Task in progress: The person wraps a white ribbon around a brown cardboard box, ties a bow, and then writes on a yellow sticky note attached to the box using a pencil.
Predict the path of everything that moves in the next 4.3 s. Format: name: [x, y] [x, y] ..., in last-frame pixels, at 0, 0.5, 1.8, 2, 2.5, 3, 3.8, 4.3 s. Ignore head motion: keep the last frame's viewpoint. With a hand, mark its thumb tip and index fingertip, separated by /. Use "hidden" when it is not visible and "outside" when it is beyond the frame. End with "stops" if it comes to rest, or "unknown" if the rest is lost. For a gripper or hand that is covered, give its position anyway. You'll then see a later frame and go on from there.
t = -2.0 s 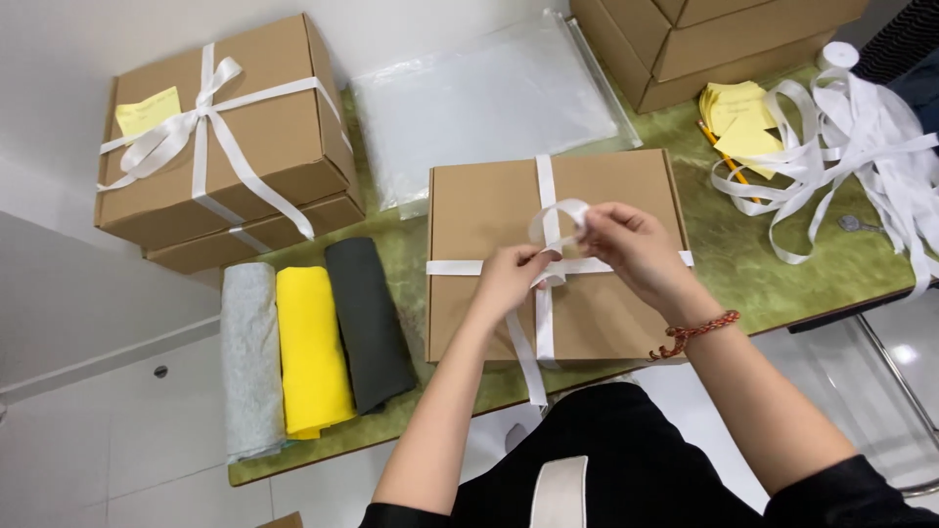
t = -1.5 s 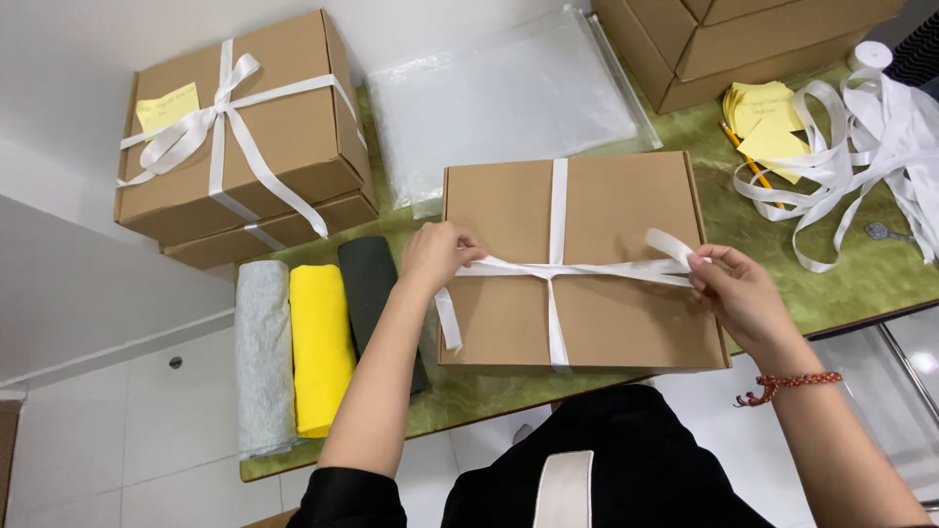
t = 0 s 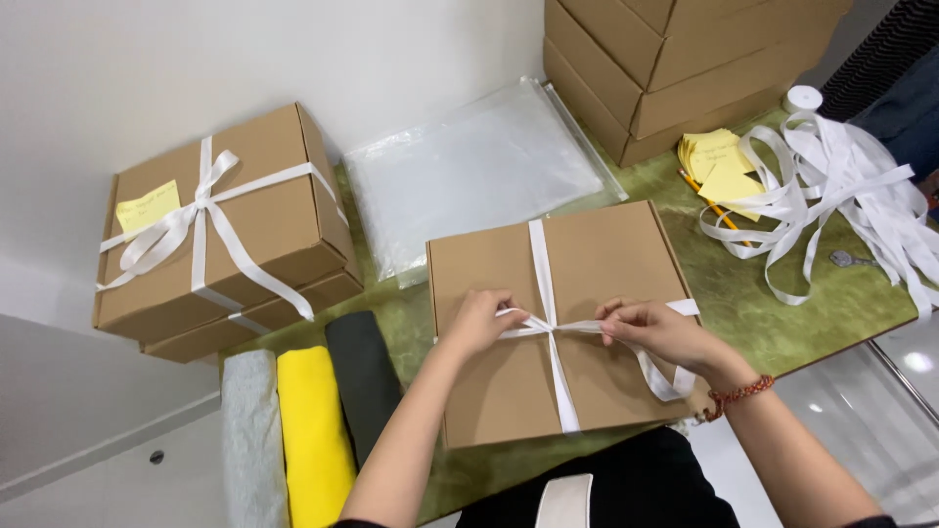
white ribbon length: [552, 329] [556, 322] [551, 311] [555, 306] stops
left hand: [523, 320]/[518, 322] [505, 302]/[501, 309] [570, 297]/[574, 286] [562, 288]/[564, 281] [560, 301]/[565, 297] [553, 315]/[566, 306] [551, 308]/[561, 300] [557, 308]/[569, 299]
right hand: [604, 330]/[604, 348] [592, 281]/[588, 303] [561, 307]/[538, 300] [563, 303]/[556, 281] [573, 302]/[568, 318] [578, 304]/[569, 305] [593, 293]/[586, 295] [563, 292]/[553, 309]

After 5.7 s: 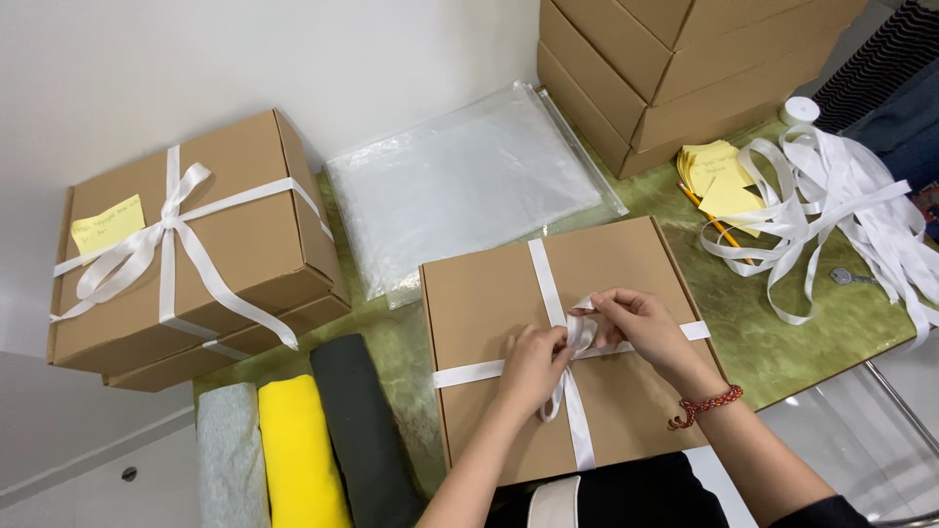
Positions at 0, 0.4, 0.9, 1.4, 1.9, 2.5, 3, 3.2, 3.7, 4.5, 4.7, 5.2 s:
white ribbon length: [574, 340] [567, 344] [576, 348] [576, 353] [572, 365] stops
left hand: [572, 352]/[572, 343] [568, 344]/[562, 333] [572, 357]/[569, 342] [568, 353]/[571, 347] [516, 322]/[525, 322] [536, 372]/[525, 363] [570, 386]/[581, 410] [557, 388]/[565, 425] [553, 404]/[557, 437] [536, 359]/[536, 349] [531, 367]/[531, 352] [534, 371]/[522, 353]
right hand: [591, 298]/[581, 310] [583, 351]/[577, 332] [599, 352]/[601, 351] [629, 373]/[627, 381] [618, 410]/[625, 418] [575, 361]/[569, 343] [581, 362]/[572, 360] [578, 365]/[571, 364] [572, 343]/[582, 359] [607, 337]/[606, 331] [610, 338]/[607, 333] [617, 340]/[628, 326]

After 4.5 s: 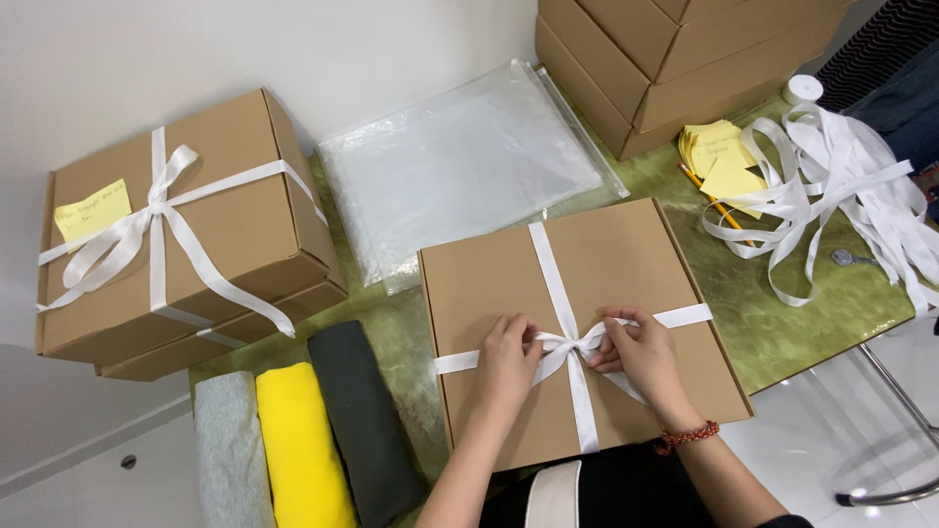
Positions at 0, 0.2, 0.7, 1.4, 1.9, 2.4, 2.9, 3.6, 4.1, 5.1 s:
yellow sticky note: [734, 185] [734, 185] [734, 185] [734, 185] [734, 185] [734, 185] [737, 171] [787, 139] [844, 120] [898, 125]
left hand: [536, 343]/[536, 333] [531, 351]/[531, 336] [534, 354]/[522, 337] [529, 406]/[533, 410] [633, 393]/[638, 394] [732, 281]/[722, 267] [704, 240]/[695, 227] [793, 154]/[764, 143] [938, 121]/[915, 100] [931, 115]/[938, 64]
right hand: [607, 320]/[606, 314] [611, 322]/[607, 316] [618, 323]/[628, 309] [697, 401]/[691, 394] [731, 383]/[722, 371] [799, 264]/[788, 254] [758, 177]/[759, 160] [810, 129]/[816, 158] [847, 174]/[833, 199] [867, 169]/[833, 180]

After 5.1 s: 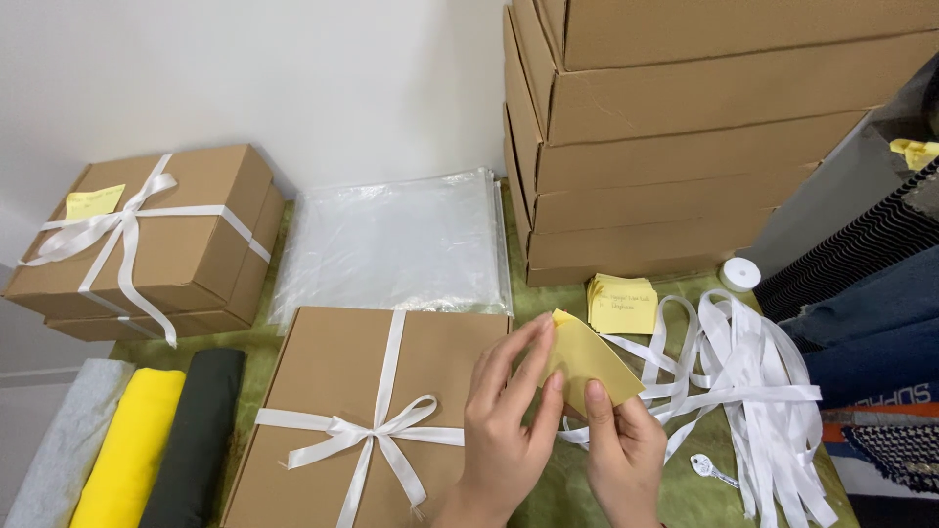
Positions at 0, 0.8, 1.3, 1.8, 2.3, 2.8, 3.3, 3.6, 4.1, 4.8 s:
yellow sticky note: [590, 362] [395, 333] [312, 381] [290, 377] [341, 418] [355, 383] [391, 362] [416, 345] [417, 353] [413, 356]
yellow pencil: hidden [574, 355] [577, 324] [449, 374] [421, 448] [435, 411] [456, 389] [484, 366] [512, 348] [483, 348]
left hand: [551, 369]/[549, 326] [364, 363]/[376, 374] [277, 432]/[299, 425] [253, 417]/[272, 405] [294, 459]/[305, 446] [305, 416]/[314, 406] [351, 380]/[360, 370] [380, 362]/[375, 367] [390, 364]/[385, 321] [413, 362]/[390, 311]
right hand: [595, 391]/[578, 388] [575, 364]/[584, 377] [577, 350]/[587, 318] [415, 373]/[405, 347] [369, 426]/[381, 410] [380, 405]/[395, 384] [406, 374]/[412, 370] [438, 353]/[445, 352] [464, 339]/[475, 334] [458, 317]/[445, 339]

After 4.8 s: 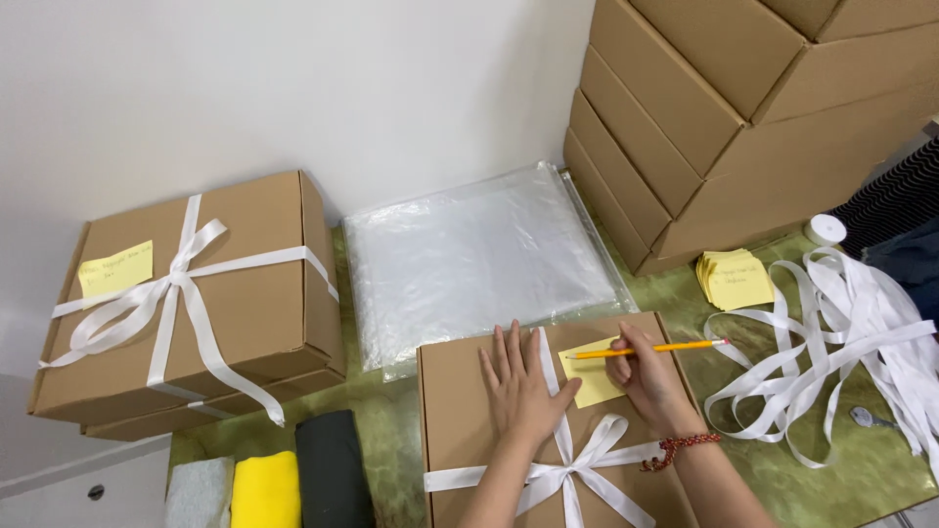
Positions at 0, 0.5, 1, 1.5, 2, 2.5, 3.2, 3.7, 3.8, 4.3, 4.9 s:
yellow pencil: [646, 349] [625, 341] [644, 362] [650, 353] [643, 356] [650, 356] [652, 359] [650, 359] [650, 359] [653, 362] [674, 359]
right hand: [621, 323]/[616, 349] [584, 328]/[579, 318] [571, 344]/[578, 335] [577, 353]/[589, 362] [575, 353]/[586, 363] [583, 348]/[590, 358] [588, 352]/[594, 364] [586, 350]/[592, 362] [587, 352]/[595, 365] [591, 351]/[597, 365] [601, 337]/[606, 346]

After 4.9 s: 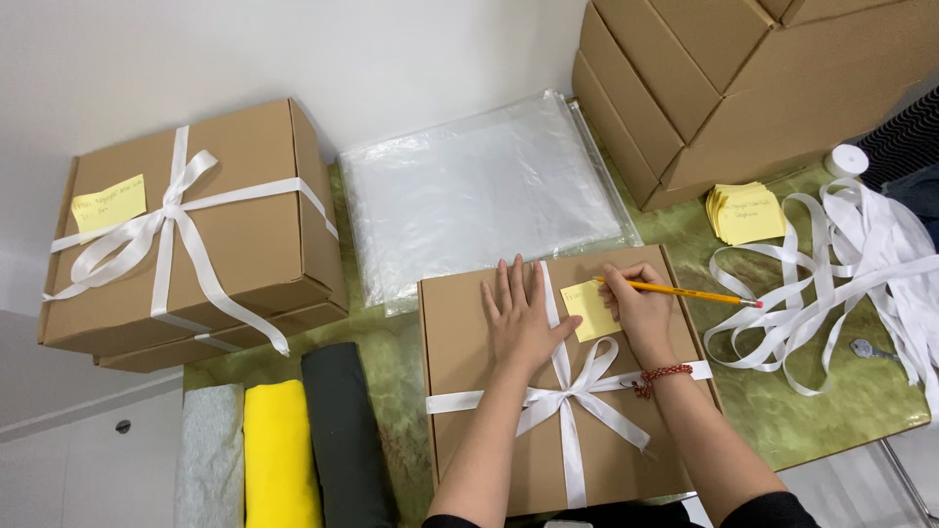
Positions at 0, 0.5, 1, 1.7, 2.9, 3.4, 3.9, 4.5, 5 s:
left hand: [580, 320]/[536, 264] [581, 319]/[561, 272] stops
right hand: [604, 269]/[609, 279] [591, 278]/[603, 289] [597, 278]/[605, 290] [591, 282]/[600, 291] [602, 282]/[610, 293] [601, 281]/[608, 291] [608, 282]/[613, 293] stops

